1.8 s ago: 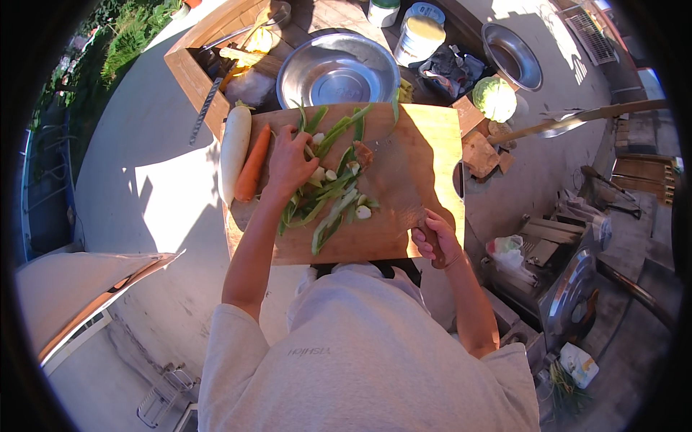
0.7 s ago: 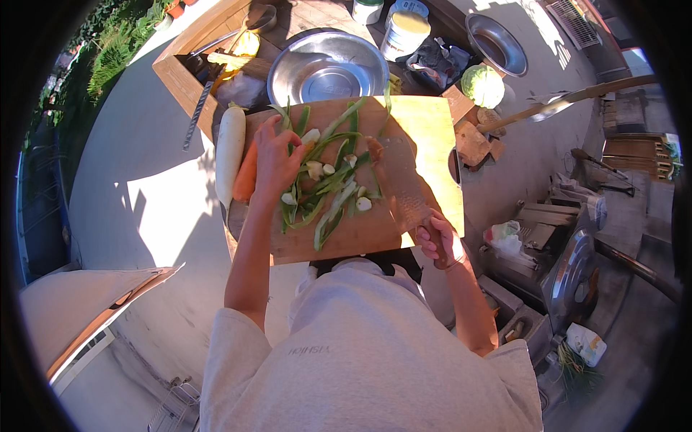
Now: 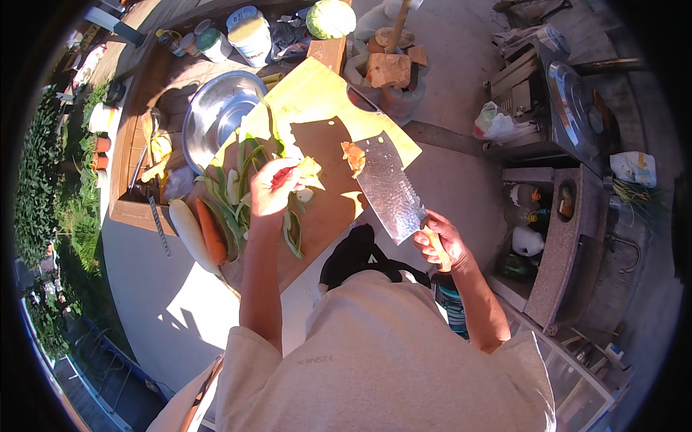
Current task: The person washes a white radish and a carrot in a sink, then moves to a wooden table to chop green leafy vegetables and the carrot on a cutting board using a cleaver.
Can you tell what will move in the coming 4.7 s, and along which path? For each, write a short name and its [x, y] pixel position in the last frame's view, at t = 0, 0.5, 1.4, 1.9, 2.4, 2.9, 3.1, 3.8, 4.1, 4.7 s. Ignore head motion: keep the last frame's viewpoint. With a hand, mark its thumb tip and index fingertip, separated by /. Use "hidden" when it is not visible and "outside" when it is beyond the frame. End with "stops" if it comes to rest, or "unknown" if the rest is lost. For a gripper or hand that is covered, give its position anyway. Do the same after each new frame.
steel cleaver: [387, 189] [465, 322] outside outside outside outside outside [449, 389] [459, 344] [414, 218]
yellow ginger piece: [308, 168] [428, 276] [440, 416] outside outside outside outside [391, 418] [390, 384] [311, 217]
brown peel scraps: [354, 157] [472, 287] outside outside outside hidden hidden hidden hidden hidden
left hand: [297, 172]/[298, 161] [421, 270]/[425, 263] [444, 413]/[444, 412] outside/[466, 431] outside outside outside [385, 419]/[384, 416] [384, 386]/[381, 382] [310, 226]/[305, 223]
right hand: [432, 222]/[413, 212] [458, 362]/[451, 350] outside outside outside outside outside [446, 402]/[446, 403] [454, 367]/[454, 367] [435, 259]/[432, 257]

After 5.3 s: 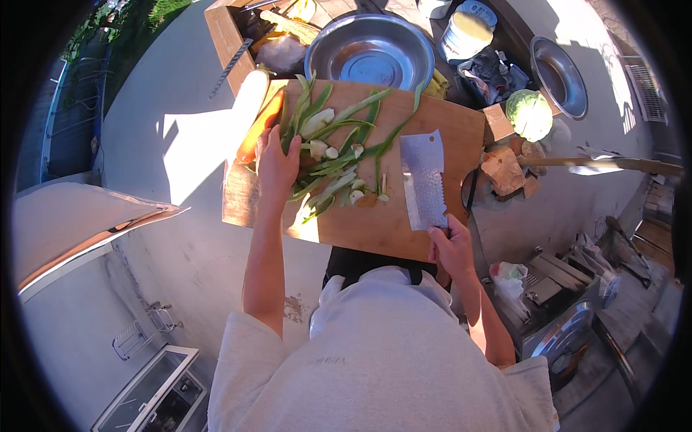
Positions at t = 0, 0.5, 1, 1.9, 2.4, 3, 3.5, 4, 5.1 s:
steel cleaver: [424, 180] [420, 184] [390, 206] [437, 137] [440, 128] [424, 131] [396, 129] [401, 129] [379, 155]
green leafy vegetables: [330, 151] [348, 154] [353, 152] [348, 160] [343, 161] [340, 164] [340, 161] [337, 159] [354, 168]
left hand: [301, 139]/[279, 124] [343, 143]/[331, 131] [373, 126]/[345, 110] [381, 163]/[386, 138] [385, 154]/[384, 127] [385, 157]/[383, 137] [382, 157]/[377, 126] [376, 150]/[377, 127] [344, 150]/[346, 147]
right hand: [432, 228]/[434, 232] [429, 232]/[436, 240] [412, 257]/[421, 260] [462, 186]/[476, 189] [453, 177]/[459, 173] [442, 184]/[450, 181] [413, 177]/[422, 172] [413, 176]/[419, 171] [396, 204]/[405, 200]

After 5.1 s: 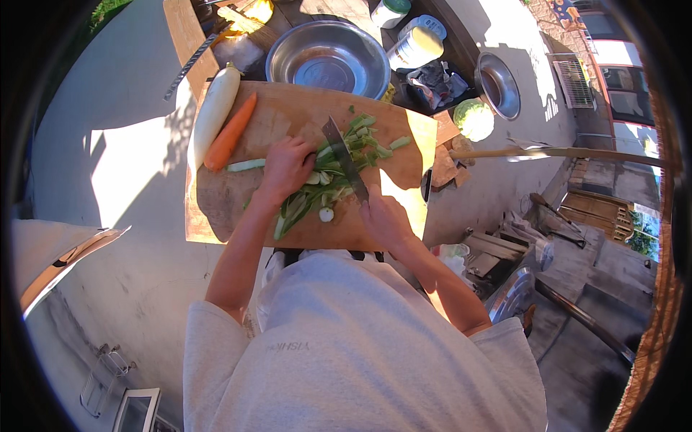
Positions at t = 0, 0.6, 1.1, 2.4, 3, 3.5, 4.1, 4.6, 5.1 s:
steel cleaver: [345, 159] [360, 138] [316, 154] [303, 167] [320, 128] [290, 166] [321, 133] [293, 156] [302, 143]
green leafy vegetables: [320, 173] [316, 176] [320, 170] [317, 165] [311, 164] [314, 162] [322, 149] [322, 154] [321, 156]
left hand: [310, 156]/[312, 153] [304, 155]/[305, 147] [300, 164]/[301, 157] [297, 204]/[288, 173] [297, 189]/[288, 162] [292, 206]/[268, 172] [303, 184]/[292, 152] [292, 197]/[284, 175] [279, 196]/[272, 179]
right hand: [366, 203]/[373, 199] [367, 191]/[374, 186] [342, 201]/[349, 193] [330, 212]/[338, 203] [332, 174]/[339, 169] [318, 206]/[327, 201] [339, 177]/[347, 171] [318, 196]/[327, 189] [326, 189]/[333, 183]

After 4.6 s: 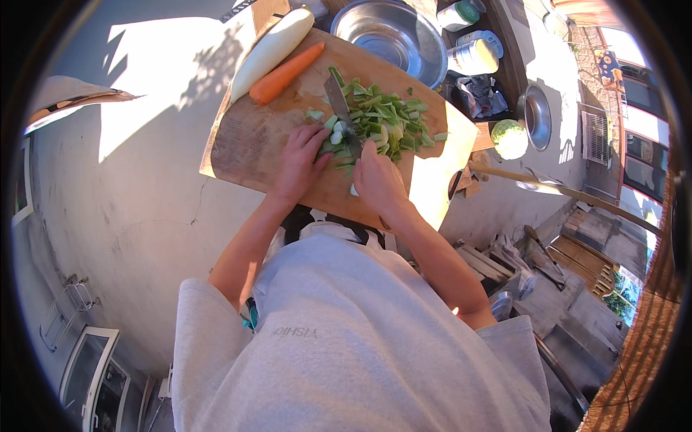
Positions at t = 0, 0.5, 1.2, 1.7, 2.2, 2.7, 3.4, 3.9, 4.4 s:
steel cleaver: [343, 114] [362, 103] [361, 106] [320, 131] [319, 147] [380, 135] [367, 174] [370, 183] [357, 176]
left hand: [328, 156]/[328, 130] [315, 150]/[315, 131] [315, 163]/[315, 147] [311, 166]/[312, 156] [302, 170]/[303, 165] [325, 183]/[332, 174] [342, 191]/[346, 189] [341, 193]/[346, 183] [329, 190]/[336, 181]
right hand: [357, 161]/[368, 157] [372, 156]/[380, 152] [359, 157]/[366, 153] [339, 181]/[348, 176] [342, 195]/[351, 188] [383, 191]/[393, 192] [389, 223]/[397, 224] [403, 224]/[410, 225] [389, 214]/[394, 214]

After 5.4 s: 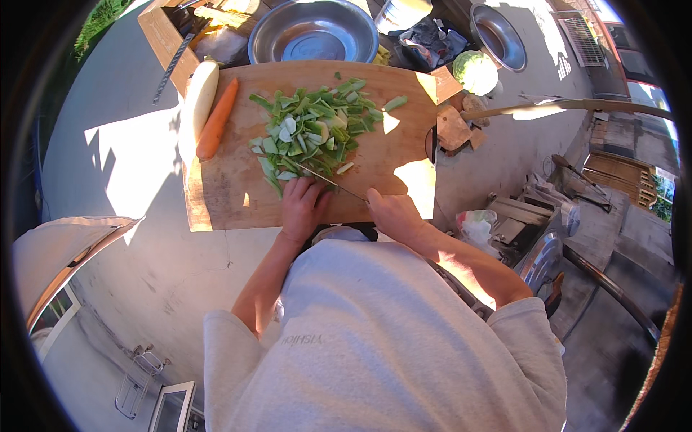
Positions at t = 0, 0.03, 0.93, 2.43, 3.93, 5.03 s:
steel cleaver: [331, 183] [331, 181] [387, 127] [355, 34] [297, 165] [357, 20]
green leafy vegetables: [314, 130] [314, 130] [325, 131] [309, 41] stops
left hand: [328, 194]/[324, 185] [328, 194]/[324, 185] [304, 175]/[291, 113] [304, 22]/[307, 35] [242, 19]/[252, 20] [262, 21]/[306, 25]
right hand: [373, 210]/[378, 206] [374, 209]/[380, 206] [394, 161]/[393, 158] [357, 67]/[362, 69] [343, 148]/[340, 145] [370, 50]/[372, 51]

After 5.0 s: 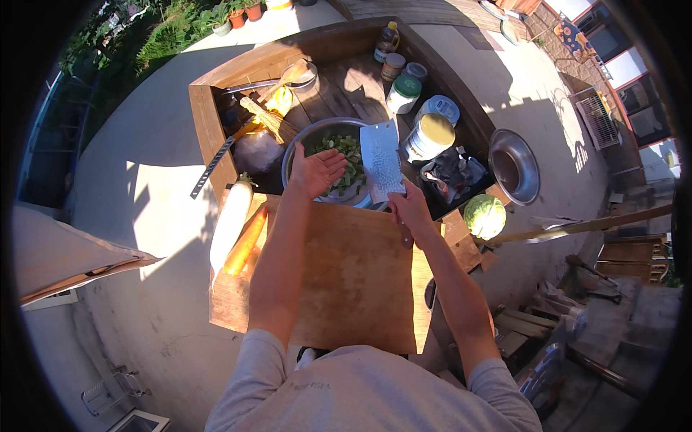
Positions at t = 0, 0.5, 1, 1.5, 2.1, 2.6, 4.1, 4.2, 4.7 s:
steel cleaver: [382, 160] [399, 217] [404, 223] [405, 219] [357, 264] [331, 264] [336, 288] [324, 278] [347, 282]
carrot: [245, 242] [245, 242] [245, 242] [249, 238] [312, 276] [315, 280] [317, 297] [319, 297] [312, 300]
left hand: [298, 141]/[338, 151] [337, 168]/[328, 163] [341, 188]/[335, 174] [254, 251]/[243, 232] [303, 286]/[312, 267] [305, 284]/[318, 270] [314, 308]/[315, 299] [314, 308]/[315, 299] [310, 303]/[305, 286]
right hand: [390, 194]/[392, 195] [401, 255]/[401, 252] [400, 260]/[400, 257] [404, 255]/[404, 253] [390, 298]/[392, 294] [368, 296]/[372, 294] [371, 322]/[375, 321] [361, 310]/[366, 309] [372, 319]/[378, 317]

